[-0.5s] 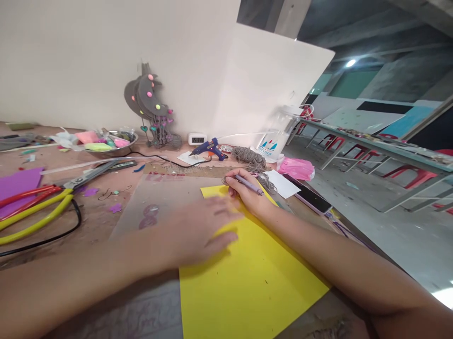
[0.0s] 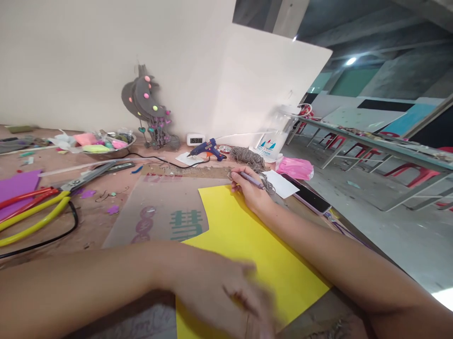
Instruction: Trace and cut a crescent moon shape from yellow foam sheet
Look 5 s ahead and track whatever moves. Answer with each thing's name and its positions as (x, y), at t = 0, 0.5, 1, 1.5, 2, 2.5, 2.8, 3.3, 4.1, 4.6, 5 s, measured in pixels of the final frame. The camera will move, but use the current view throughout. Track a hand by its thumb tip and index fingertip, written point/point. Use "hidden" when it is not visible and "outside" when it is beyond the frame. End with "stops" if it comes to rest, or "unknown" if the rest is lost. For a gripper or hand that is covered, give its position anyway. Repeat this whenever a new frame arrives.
purple mechanical pencil: (248, 179) (236, 183) (231, 164) (222, 177) (222, 178) (222, 178) (225, 178) (228, 176) (222, 196) (215, 199) (212, 196)
left hand: (263, 310)/(271, 310) (195, 240)/(206, 234) (195, 238)/(208, 231) (196, 240)/(210, 221) (195, 239)/(210, 221) stops
right hand: (232, 172)/(234, 173) (217, 179)/(218, 179) (211, 162)/(205, 170) (201, 180)/(211, 181) (200, 182)/(210, 184) (201, 183)/(210, 185) (205, 182)/(213, 183) (208, 177)/(214, 180) (204, 190)/(201, 191) (201, 189)/(198, 190) (202, 182)/(202, 179)

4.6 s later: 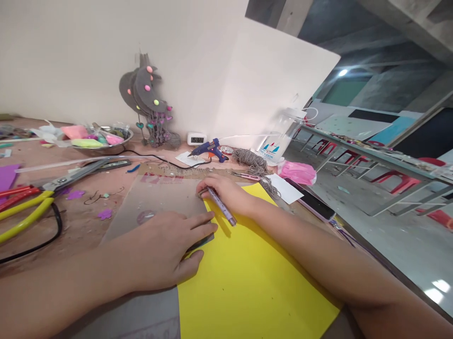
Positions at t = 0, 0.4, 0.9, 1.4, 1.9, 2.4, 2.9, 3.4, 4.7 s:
purple mechanical pencil: (220, 204) (216, 201) (218, 181) (229, 181) (227, 182) (227, 182) (230, 181) (236, 180) (247, 192)
right hand: (205, 194)/(201, 195) (206, 185)/(205, 183) (219, 169)/(206, 174) (203, 186)/(213, 186) (204, 187)/(214, 187) (204, 186)/(214, 187) (211, 186)/(219, 186) (215, 189)/(223, 186) (218, 192)/(227, 194)

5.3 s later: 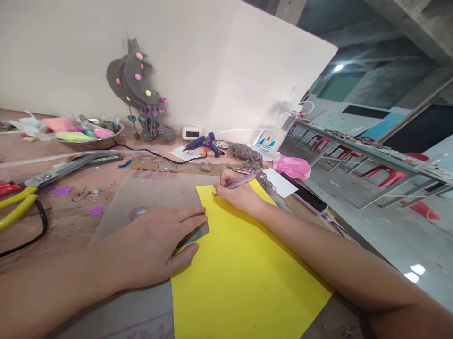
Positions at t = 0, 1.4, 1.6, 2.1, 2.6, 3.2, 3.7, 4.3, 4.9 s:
purple mechanical pencil: (239, 183) (240, 199) (248, 189) (237, 177) (220, 176) (227, 173) (226, 174) (232, 172) (236, 174)
right hand: (217, 186)/(225, 186) (209, 209)/(221, 208) (213, 190)/(227, 194) (206, 180)/(216, 180) (201, 180)/(210, 180) (209, 176)/(217, 177) (209, 177)/(217, 178) (218, 177)/(224, 177) (217, 174)/(226, 177)

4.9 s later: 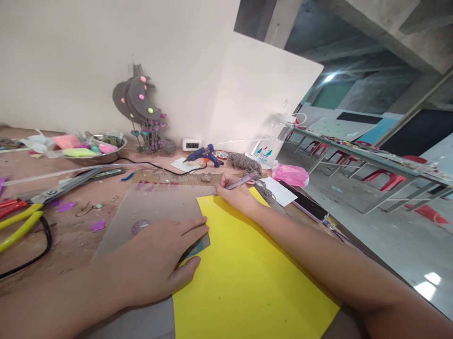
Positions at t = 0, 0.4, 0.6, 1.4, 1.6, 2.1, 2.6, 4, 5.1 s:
purple mechanical pencil: (235, 185) (239, 185) (220, 180) (234, 198) (231, 202) (224, 206) (238, 180) (225, 188) (222, 190)
right hand: (217, 185)/(225, 188) (215, 179)/(218, 183) (209, 175)/(206, 173) (218, 194)/(216, 192) (214, 195)/(210, 194) (213, 192)/(209, 192) (214, 175)/(212, 183) (209, 188)/(217, 190) (204, 190)/(213, 192)

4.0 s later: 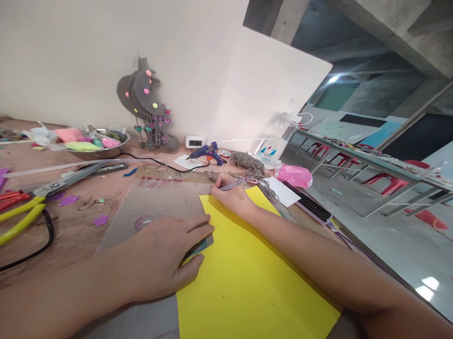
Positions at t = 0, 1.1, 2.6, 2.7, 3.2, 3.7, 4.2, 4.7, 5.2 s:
yellow foam sheet: (251, 270) (251, 270) (251, 270) (251, 270) (251, 270) (251, 270) (247, 268) (243, 281) (238, 284)
purple mechanical pencil: (229, 186) (226, 188) (234, 185) (233, 185) (237, 183) (240, 181) (260, 160) (237, 187) (230, 193)
left hand: (198, 253)/(214, 233) (197, 253)/(215, 234) (198, 253)/(215, 232) (198, 253)/(214, 232) (198, 253)/(214, 232) (196, 252)/(214, 231) (185, 247)/(208, 236) (201, 236)/(204, 222) (201, 231)/(200, 229)
right hand: (213, 186)/(221, 188) (208, 188)/(216, 190) (218, 186)/(225, 188) (216, 185)/(224, 188) (221, 188)/(227, 188) (224, 187)/(232, 188) (249, 148)/(241, 159) (264, 143)/(251, 187) (249, 155)/(245, 194)

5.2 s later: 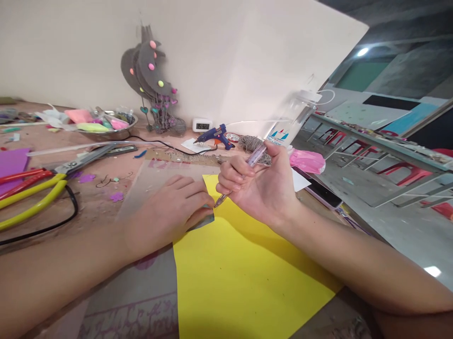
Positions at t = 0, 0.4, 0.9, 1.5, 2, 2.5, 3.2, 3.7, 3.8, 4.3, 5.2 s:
yellow foam sheet: (248, 256) (248, 256) (248, 256) (248, 256) (250, 246) (243, 239) (247, 247) stops
purple mechanical pencil: (243, 171) (242, 172) (241, 172) (243, 166) (254, 153) (231, 160) (230, 184) (227, 180) (225, 178) (235, 163) (236, 168)
left hand: (211, 209)/(210, 208) (211, 209)/(209, 210) (211, 209)/(208, 212) (211, 208)/(209, 210) (210, 217)/(217, 215) (209, 220)/(219, 206) (210, 220)/(218, 210) (209, 219)/(218, 211) (209, 219)/(217, 211) (205, 214)/(210, 209) (207, 213)/(208, 214)
right hand: (266, 130)/(258, 173) (266, 129)/(255, 174) (268, 129)/(253, 175) (264, 125)/(252, 170) (242, 150)/(231, 151) (225, 164)/(221, 159) (225, 184)/(216, 184) (222, 177)/(217, 178) (221, 179)/(216, 180) (224, 162)/(225, 161) (210, 170)/(221, 173)

